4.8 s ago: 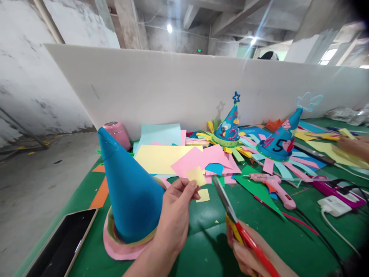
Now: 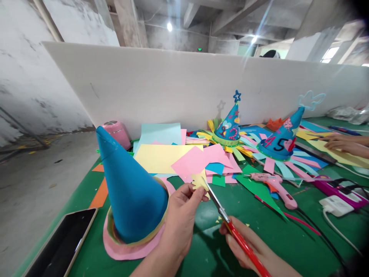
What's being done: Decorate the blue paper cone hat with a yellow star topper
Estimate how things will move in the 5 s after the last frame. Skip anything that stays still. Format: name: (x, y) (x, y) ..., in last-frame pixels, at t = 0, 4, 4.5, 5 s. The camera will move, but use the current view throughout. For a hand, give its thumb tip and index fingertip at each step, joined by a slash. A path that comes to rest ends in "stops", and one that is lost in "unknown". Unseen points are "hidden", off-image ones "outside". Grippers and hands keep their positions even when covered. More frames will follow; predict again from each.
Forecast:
right hand: (226, 236)/(220, 222) (228, 237)/(223, 241) (232, 240)/(223, 244) (234, 241)/(223, 239)

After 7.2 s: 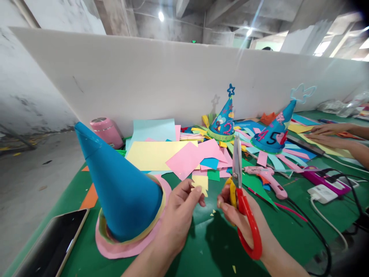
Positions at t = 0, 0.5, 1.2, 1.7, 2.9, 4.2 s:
red and yellow scissors: (240, 192) (241, 185) (233, 201) hidden (217, 211) (222, 206)
small yellow paper cutout: (201, 184) (213, 198) (197, 179) (193, 176) (189, 175) (190, 174)
left hand: (203, 188)/(204, 197) (213, 195)/(212, 207) (199, 182)/(200, 193) (195, 181)/(197, 187) (193, 179)/(195, 185) (191, 177)/(195, 181)
right hand: (220, 199)/(222, 193) (219, 191)/(224, 186) (233, 210)/(229, 199) unknown

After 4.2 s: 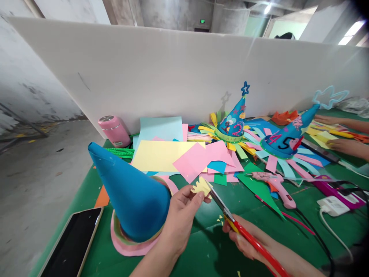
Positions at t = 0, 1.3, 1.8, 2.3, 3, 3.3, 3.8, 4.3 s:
red and yellow scissors: (233, 220) (230, 221) (232, 221) (233, 221) (232, 221) (230, 218) (224, 217) (224, 217)
right hand: (232, 235)/(227, 234) (232, 235)/(224, 233) (230, 232)/(226, 235) (231, 234)/(233, 239) (235, 234)/(230, 236) (232, 233)/(225, 234) (222, 231)/(220, 236) (223, 230)/(219, 234)

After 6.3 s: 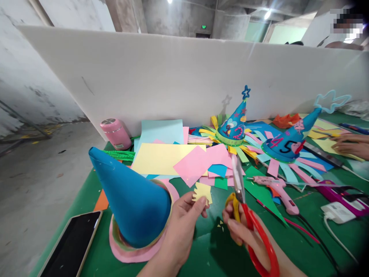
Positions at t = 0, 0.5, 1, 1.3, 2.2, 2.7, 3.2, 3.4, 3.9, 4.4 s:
red and yellow scissors: (243, 204) (237, 194) (235, 193) (242, 198) (235, 197) (234, 224) (226, 225) (227, 225) (218, 223) (212, 222)
small yellow paper cutout: (202, 193) (212, 199) (211, 205) (202, 198) (201, 194) (198, 191) (197, 192) (196, 192) (192, 189) (189, 189)
left hand: (206, 196)/(207, 205) (209, 198)/(213, 214) (211, 202)/(210, 207) (205, 197)/(202, 200) (204, 197)/(203, 200) (199, 192)/(199, 199) (200, 193)/(201, 198) (200, 192)/(201, 197) (195, 192)/(195, 196) (193, 191)/(193, 196)
right hand: (228, 218)/(226, 213) (217, 202)/(222, 195) (215, 206)/(221, 200) (226, 207)/(228, 201) (221, 209)/(224, 203) (236, 239)/(227, 221) (227, 239)/(218, 229) (222, 234)/(219, 236) (215, 236)/(210, 229) (210, 233)/(203, 228)

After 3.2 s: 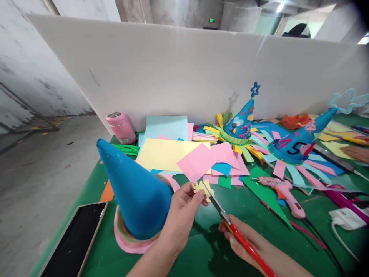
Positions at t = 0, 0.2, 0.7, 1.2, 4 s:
red and yellow scissors: (230, 223) (230, 223) (222, 221) (216, 219) (237, 223)
small yellow paper cutout: (202, 189) (201, 189) (197, 186) (194, 186) (213, 187)
left hand: (205, 190)/(206, 195) (205, 189)/(206, 195) (200, 189)/(200, 193) (198, 188)/(197, 193) (217, 188)/(220, 194)
right hand: (231, 237)/(221, 227) (225, 233)/(222, 234) (219, 233)/(213, 227) (214, 230)/(206, 225) (230, 222)/(225, 235)

